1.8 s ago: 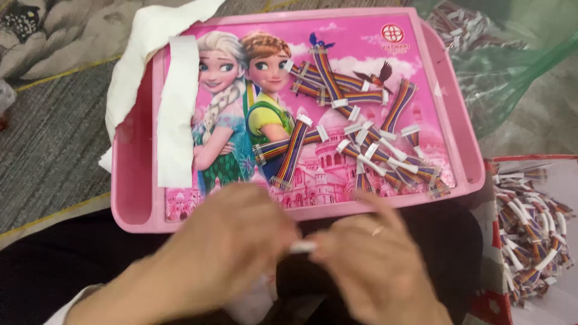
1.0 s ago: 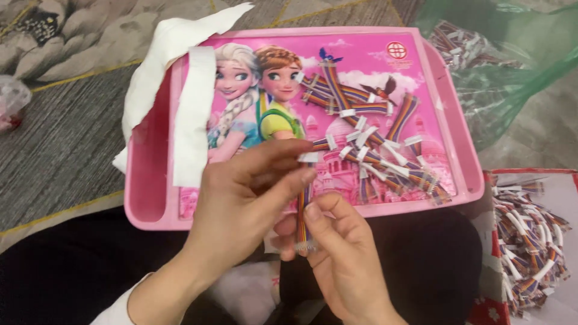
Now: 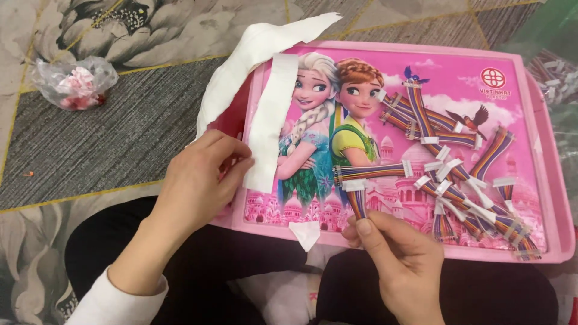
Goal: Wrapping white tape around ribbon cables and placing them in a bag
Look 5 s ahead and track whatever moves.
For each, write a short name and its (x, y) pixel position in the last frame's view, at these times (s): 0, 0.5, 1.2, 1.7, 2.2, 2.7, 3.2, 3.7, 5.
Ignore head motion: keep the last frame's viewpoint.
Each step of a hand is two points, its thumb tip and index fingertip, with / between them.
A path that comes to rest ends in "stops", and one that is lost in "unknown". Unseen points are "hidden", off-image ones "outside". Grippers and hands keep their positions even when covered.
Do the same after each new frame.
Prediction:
rainbow ribbon cable: (360, 215) (358, 216) (352, 229) (373, 251) (377, 277) (372, 276) (386, 313) outside (411, 299)
small white tape piece: hidden hidden (299, 299) (343, 288) (360, 274) (370, 255) (371, 306) (379, 324) (400, 295)
left hand: (247, 167)/(243, 158) (259, 194)/(252, 193) (294, 294)/(272, 287) (323, 290)/(327, 286) (366, 276)/(343, 282) (322, 267)/(336, 289) outside/(370, 316) outside/(367, 319) (399, 299)/(388, 288)
right hand: (365, 231)/(358, 218) (360, 230)/(352, 219) (356, 248)/(336, 235) (375, 271)/(360, 252) (392, 307)/(363, 270) (383, 299)/(391, 291) outside/(396, 323) outside/(381, 324) (407, 310)/(404, 290)

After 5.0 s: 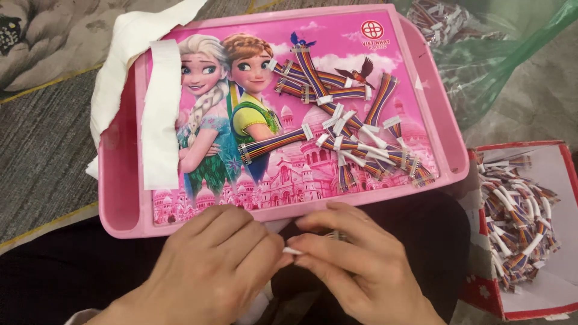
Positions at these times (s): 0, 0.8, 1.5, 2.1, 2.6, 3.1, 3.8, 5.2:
rainbow ribbon cable: (292, 251) (387, 153) hidden hidden hidden hidden hidden hidden
rainbow ribbon cable: (275, 143) (280, 150) (276, 235) (253, 254) (235, 255) (269, 186) (266, 186) (265, 227)
small white tape piece: (292, 251) (387, 153) hidden hidden hidden hidden hidden hidden
left hand: (289, 255)/(276, 247) (283, 158)/(275, 136) (264, 261)/(274, 233) (242, 237)/(259, 244) (215, 269)/(222, 257) (136, 168)/(132, 164) (145, 165)/(139, 161) (219, 284)/(175, 171)
right hand: (304, 263)/(295, 245) (397, 169)/(399, 153) (290, 244)/(275, 245) (256, 271)/(237, 282) (248, 266)/(234, 272) (272, 200)/(264, 190) (268, 200)/(262, 187) (267, 237)/(251, 240)

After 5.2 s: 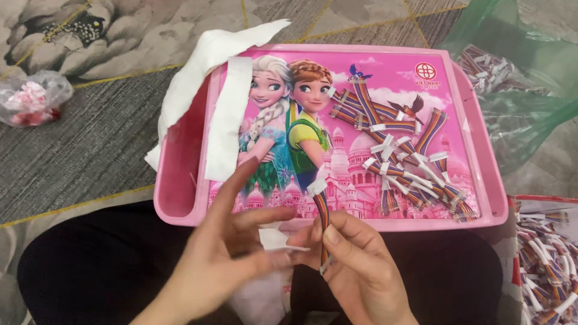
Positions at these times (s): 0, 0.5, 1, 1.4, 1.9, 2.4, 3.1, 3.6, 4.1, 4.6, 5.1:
rainbow ribbon cable: (323, 226) (306, 214) (304, 215) (311, 234) (319, 223) (314, 233) (325, 263) (316, 264) (316, 263) (335, 253) (427, 178)
small white tape piece: (278, 241) (300, 237) (296, 226) (311, 233) (318, 228) (316, 222) (324, 261) (314, 264) (316, 263) (335, 253) (427, 178)
left hand: (286, 267)/(256, 165) (302, 248)/(292, 246) (303, 233)/(287, 244) (262, 227)/(288, 210) (309, 218)/(306, 198) (282, 254)/(311, 244) (305, 277)/(317, 266) (296, 268)/(305, 256) (307, 269)/(304, 261) (325, 257)/(333, 235) (390, 147)/(394, 127)
right hand: (330, 233)/(316, 234) (319, 242)/(312, 222) (318, 241)/(315, 224) (325, 246)/(328, 238) (339, 231)/(331, 224) (336, 243)/(340, 236) (331, 275)/(334, 216) (324, 280)/(320, 263) (332, 271)/(322, 263) (342, 263)/(343, 251) (415, 206)/(407, 190)

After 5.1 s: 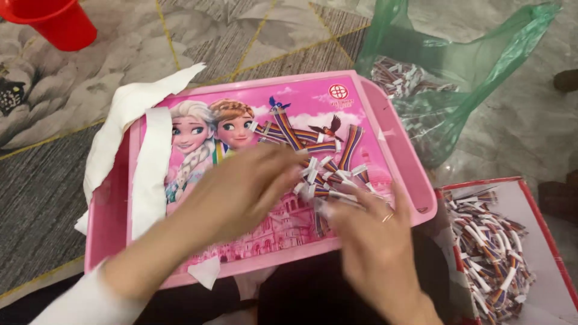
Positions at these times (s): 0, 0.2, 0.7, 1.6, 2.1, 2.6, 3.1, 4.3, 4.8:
rainbow ribbon cable: hidden hidden hidden (253, 246) (215, 301) (255, 216) (245, 209) (183, 312) (190, 296)
bunch of ribbon cables: (291, 137) (309, 135) (233, 180) (228, 190) stops
narrow white tape strip: (152, 172) (152, 172) (152, 172) (152, 172) (152, 172) (146, 178) (40, 197) (157, 245) (136, 247)
left hand: (296, 176)/(303, 154) (308, 145)/(318, 124) (230, 192)/(224, 183) (240, 231)/(247, 229) (199, 313)/(204, 305) (139, 141)/(140, 121) (14, 171)/outside (162, 197)/(170, 172) (132, 303)/(124, 292)
right hand: (337, 223)/(325, 211) (364, 185)/(361, 169) (397, 159)/(391, 139) (263, 254)/(253, 254) (231, 315)/outside (257, 228)/(252, 217) (246, 220)/(237, 216) (181, 319)/outside (197, 300)/(188, 303)

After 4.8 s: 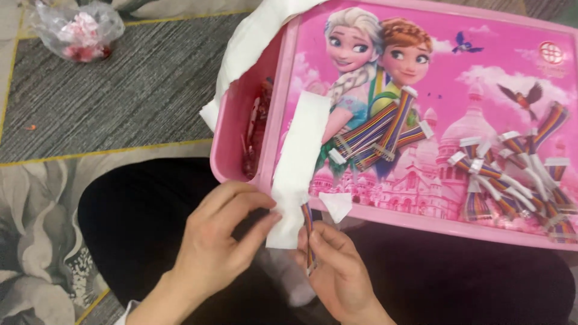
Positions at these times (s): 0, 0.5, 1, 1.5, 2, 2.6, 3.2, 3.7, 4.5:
rainbow ribbon cable: (308, 230) (312, 232) (314, 230) (314, 230) (316, 227) (322, 227) (340, 234) (334, 272) (369, 301)
small white tape piece: hidden hidden hidden hidden hidden (288, 226) (279, 272) (348, 164) (394, 211)
left hand: (274, 220)/(271, 206) (274, 225)/(273, 215) (274, 241)/(278, 233) (275, 224)/(276, 214) (278, 226)/(277, 216) (281, 237)/(283, 213) (286, 281)/(276, 262) (343, 258)/(323, 172) (363, 311)/(364, 214)
right hand: (314, 237)/(304, 235) (317, 236)/(306, 240) (320, 233)/(312, 236) (320, 233)/(311, 236) (322, 230)/(313, 233) (327, 231)/(310, 210) (349, 234)/(338, 235) (323, 288)/(310, 291) (368, 314)/(353, 322)

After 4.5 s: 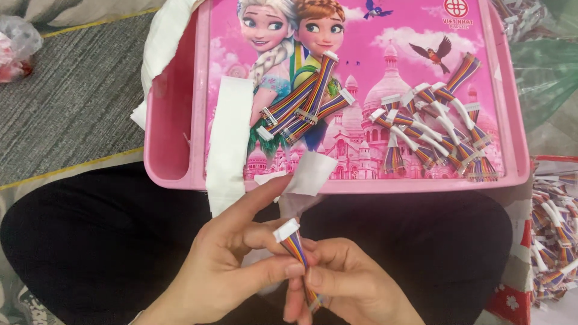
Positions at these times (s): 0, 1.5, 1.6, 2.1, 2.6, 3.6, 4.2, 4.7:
rainbow ribbon cable: (303, 262) (321, 218) (319, 216) (309, 224) (324, 239) (356, 247) (365, 238) (386, 199)
small white tape piece: (312, 173) (313, 233) (311, 231) (305, 232) (337, 223) (356, 247) (365, 238) (386, 199)
left hand: (293, 270)/(288, 182) (327, 229)/(317, 244) (324, 227)/(311, 240) (329, 231)/(313, 238) (326, 278)/(338, 256) (339, 254)/(348, 240) (360, 246)/(359, 224) (396, 197)/(380, 202)
right hand: (306, 275)/(295, 285) (327, 243)/(319, 218) (327, 247)/(316, 219) (325, 255)/(322, 241) (349, 263)/(352, 253) (371, 254)/(373, 245) (362, 251)/(368, 229) (407, 215)/(393, 209)

